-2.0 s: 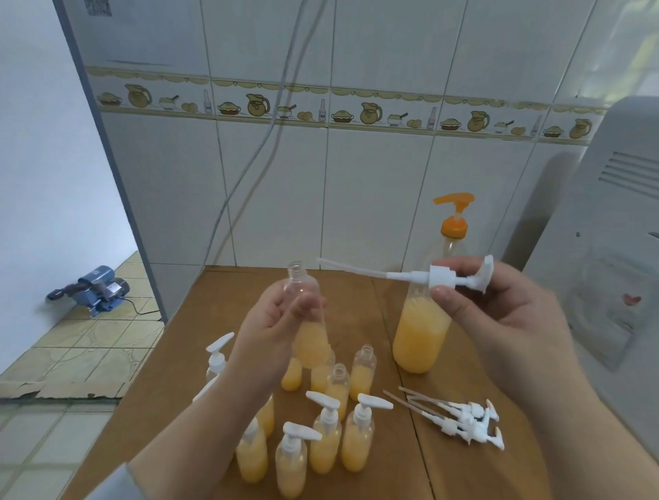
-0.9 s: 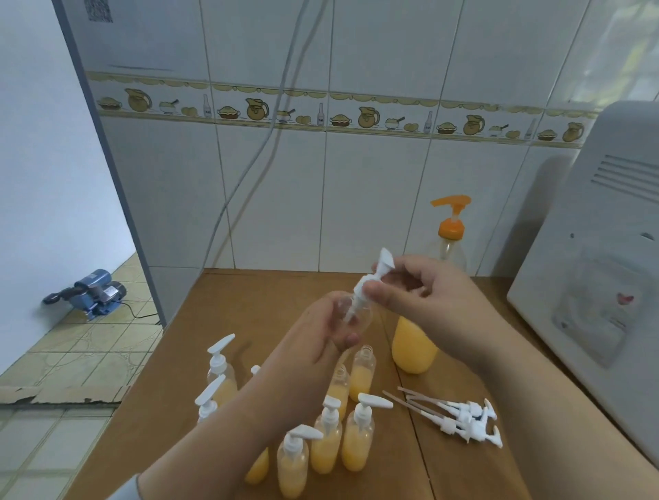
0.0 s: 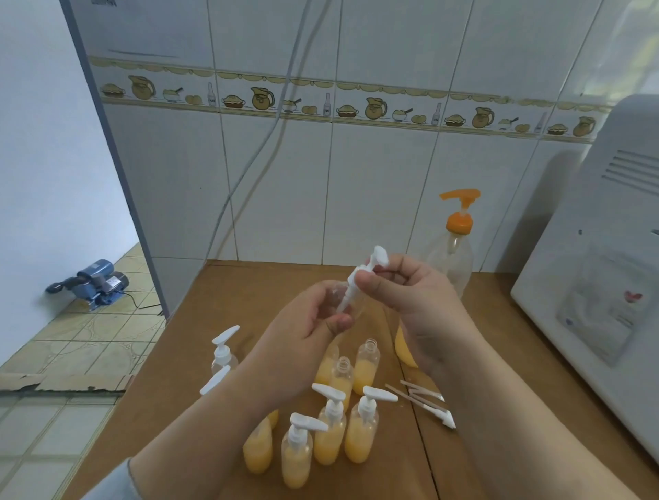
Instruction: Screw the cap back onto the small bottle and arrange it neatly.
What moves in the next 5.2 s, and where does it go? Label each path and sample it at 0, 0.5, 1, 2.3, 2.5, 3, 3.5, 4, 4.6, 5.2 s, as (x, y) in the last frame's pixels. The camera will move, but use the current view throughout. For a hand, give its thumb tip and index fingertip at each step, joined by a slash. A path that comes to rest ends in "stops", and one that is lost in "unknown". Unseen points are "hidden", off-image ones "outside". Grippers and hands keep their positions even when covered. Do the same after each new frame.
small bottle of orange liquid: (340, 309) (322, 306) (303, 377) (303, 401) stops
small bottle of orange liquid: hidden hidden hidden (296, 355) (295, 355) (296, 280) (304, 298) (356, 310) (348, 311) (354, 302)
white pump cap: (361, 275) (343, 269) (317, 342) (303, 378) stops
white pump cap: hidden hidden hidden (460, 399) (470, 376) (435, 275) (433, 244) (386, 282) (381, 285) (379, 270)
left hand: (352, 307)/(363, 290) (340, 302)/(336, 278) (318, 371)/(319, 351) (287, 352)/(297, 318) (295, 355)/(303, 335) (284, 260)/(286, 260) (324, 286)/(323, 270) (389, 318)/(380, 291) (366, 314)/(355, 280) (385, 310)/(380, 290)
right hand: (362, 272)/(359, 265) (333, 267)/(337, 257) (480, 341)/(485, 327) (452, 398)/(455, 394) (462, 384)/(461, 373) (428, 277)/(424, 265) (430, 249)/(418, 234) (367, 280)/(376, 279) (354, 261)/(398, 299) (383, 262)/(374, 252)

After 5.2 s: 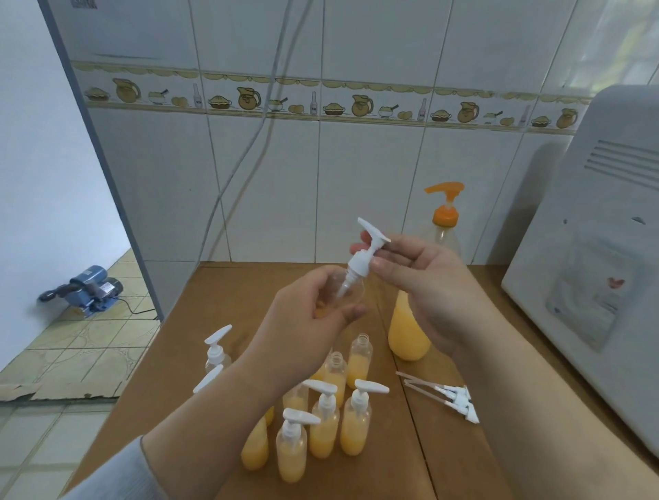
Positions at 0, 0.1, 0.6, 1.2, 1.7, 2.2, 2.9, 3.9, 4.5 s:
small bottle of orange liquid: (338, 296) (343, 294) (337, 291) (320, 285) (290, 280) (290, 347) (284, 373) stops
small bottle of orange liquid: (320, 356) (320, 356) (320, 356) (320, 356) (320, 356) (320, 356) (320, 356) (307, 275) (330, 290)
white pump cap: (360, 263) (362, 260) (362, 260) (339, 249) (299, 237) (290, 310) (284, 347) stops
white pump cap: hidden hidden hidden hidden hidden hidden (465, 407) (439, 262) (412, 247)
left hand: (370, 303)/(365, 284) (372, 301)/(369, 283) (372, 301)/(369, 276) (352, 286)/(350, 275) (313, 269)/(294, 256) (299, 342)/(288, 330) (310, 340)/(315, 304) (305, 259)/(305, 252) (359, 303)/(352, 265)
right hand: (366, 256)/(358, 246) (367, 255)/(364, 254) (358, 264)/(361, 242) (352, 264)/(349, 258) (416, 229)/(416, 220) (462, 396)/(461, 385) (465, 419)/(463, 396) (427, 259)/(430, 246) (400, 246)/(391, 243)

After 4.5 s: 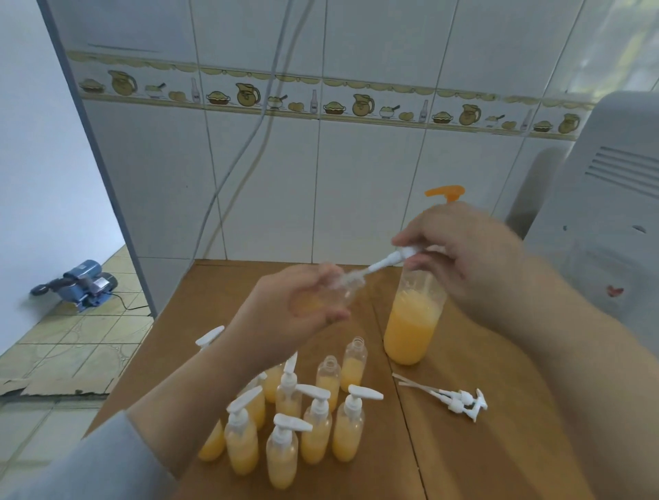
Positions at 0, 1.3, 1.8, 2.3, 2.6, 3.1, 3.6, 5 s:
small bottle of orange liquid: (324, 295) (351, 293) (323, 292) (323, 309) (318, 353) (307, 365) stops
small bottle of orange liquid: (327, 381) (327, 381) (327, 381) (327, 381) (327, 381) (327, 381) (333, 386) (358, 313)
white pump cap: (410, 252) (380, 260) (336, 248) (326, 272) (324, 321) hidden hidden hidden
white pump cap: hidden hidden hidden (459, 403) (447, 416) (451, 417) (465, 391) (396, 295)
left hand: (355, 309)/(348, 268) (385, 299)/(386, 275) (348, 275)/(333, 267) (339, 299)/(326, 285) (326, 352)/(322, 334) (314, 363)/(334, 326) (328, 382)/(330, 365) (390, 325)/(382, 293)
right hand: (398, 251)/(389, 247) (386, 266)/(378, 247) (442, 275)/(458, 246) (464, 406)/(460, 388) (446, 412)/(444, 414) (451, 412)/(443, 411) (460, 396)/(458, 389) (382, 278)/(405, 303)

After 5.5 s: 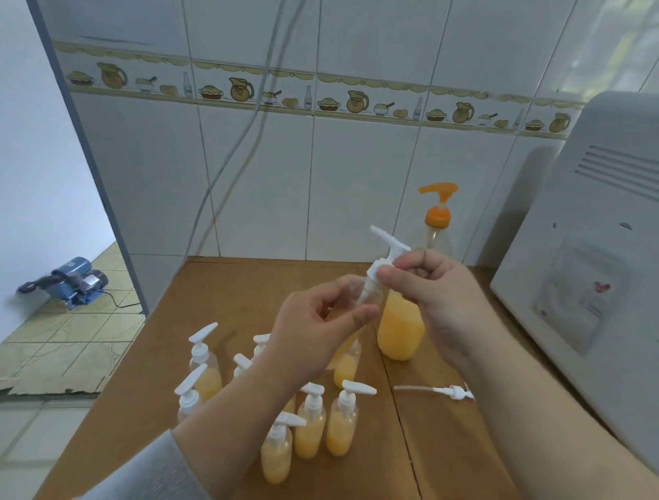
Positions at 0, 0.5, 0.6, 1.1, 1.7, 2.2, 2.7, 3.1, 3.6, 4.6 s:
small bottle of orange liquid: (353, 314) (352, 318) (353, 320) (347, 296) (394, 319) (380, 425) stops
small bottle of orange liquid: (347, 367) (347, 367) (347, 367) (347, 367) (347, 367) (347, 366) (360, 314) (354, 308) (344, 300) (368, 298)
white pump cap: (380, 270) (381, 274) (383, 274) (377, 266) (420, 280) (388, 399) stops
white pump cap: (457, 393) (457, 393) (457, 393) (457, 393) (457, 393) (457, 393) (455, 390) (473, 356) (472, 262) (391, 266)
left hand: (380, 307)/(386, 286) (382, 309)/(390, 288) (384, 309)/(391, 288) (381, 300)/(383, 278) (388, 289)/(370, 265) (352, 371)/(348, 340) (367, 308)/(354, 288) (360, 291)/(358, 282) (372, 306)/(357, 263) (400, 303)/(392, 264)
right hand: (380, 278)/(384, 273) (379, 275)/(367, 256) (378, 276)/(363, 263) (375, 270)/(377, 268) (409, 280)/(412, 269) (382, 412)/(380, 391) (463, 397)/(453, 370) (467, 354)/(466, 349) (479, 262)/(463, 247) (381, 262)/(382, 256)

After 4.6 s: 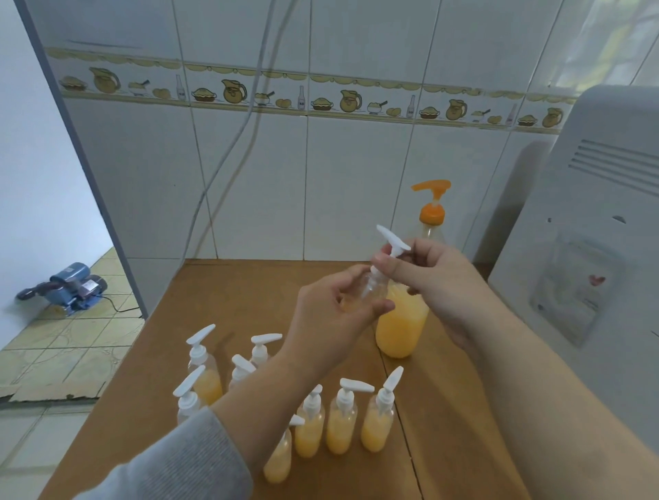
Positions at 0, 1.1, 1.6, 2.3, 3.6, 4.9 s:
small bottle of orange liquid: (296, 359) (296, 359) (296, 359) (296, 359) (269, 323) (268, 322)
small bottle of orange liquid: (362, 296) (360, 316) (358, 370) (361, 378) (361, 378) (323, 335)
white pump cap: hidden hidden (297, 338) (297, 338) (271, 300) (269, 299)
white pump cap: (384, 264) (377, 276) (360, 349) (374, 357) hidden (332, 312)
small bottle with white pump: (204, 373) (204, 373) (204, 373) (201, 373) (239, 319) (229, 305)
left hand: (394, 300)/(386, 262) (378, 306)/(339, 256) (148, 303)/(147, 289) (185, 403)/(203, 366) (250, 334)/(250, 312) (264, 382)/(291, 355)
right hand: (375, 260)/(376, 254) (360, 280)/(367, 263) (358, 363)/(355, 346) (343, 346)/(310, 309) (273, 323)/(266, 308) (346, 356)/(323, 338)

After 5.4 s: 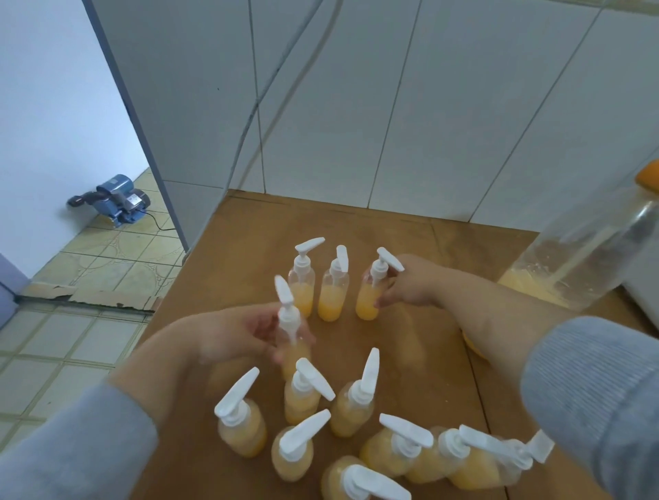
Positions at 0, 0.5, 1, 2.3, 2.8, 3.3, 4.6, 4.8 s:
small bottle of orange liquid: (293, 348) (262, 285) stops
white pump cap: (289, 315) (259, 256) stops
small bottle with white pump: (301, 398) (301, 398) (301, 398) (301, 398) (305, 394) (340, 377) (349, 346) (346, 341)
small bottle with white pump: (388, 454) (388, 454) (388, 454) (388, 454) (388, 453) (393, 472) (391, 375) (387, 341)
left hand: (278, 359)/(308, 335) (268, 287)/(256, 266) (212, 424)/(243, 360) (239, 371)/(228, 349) (304, 415)/(324, 371) (345, 398)/(351, 369) (355, 365)/(341, 351) (353, 353)/(331, 342)
right hand: (373, 304)/(360, 283) (375, 311)/(371, 287) (376, 416)/(327, 385) (358, 355)/(336, 331) (413, 449)/(353, 448) (413, 434)/(362, 421) (410, 380)/(375, 357) (397, 348)/(383, 314)

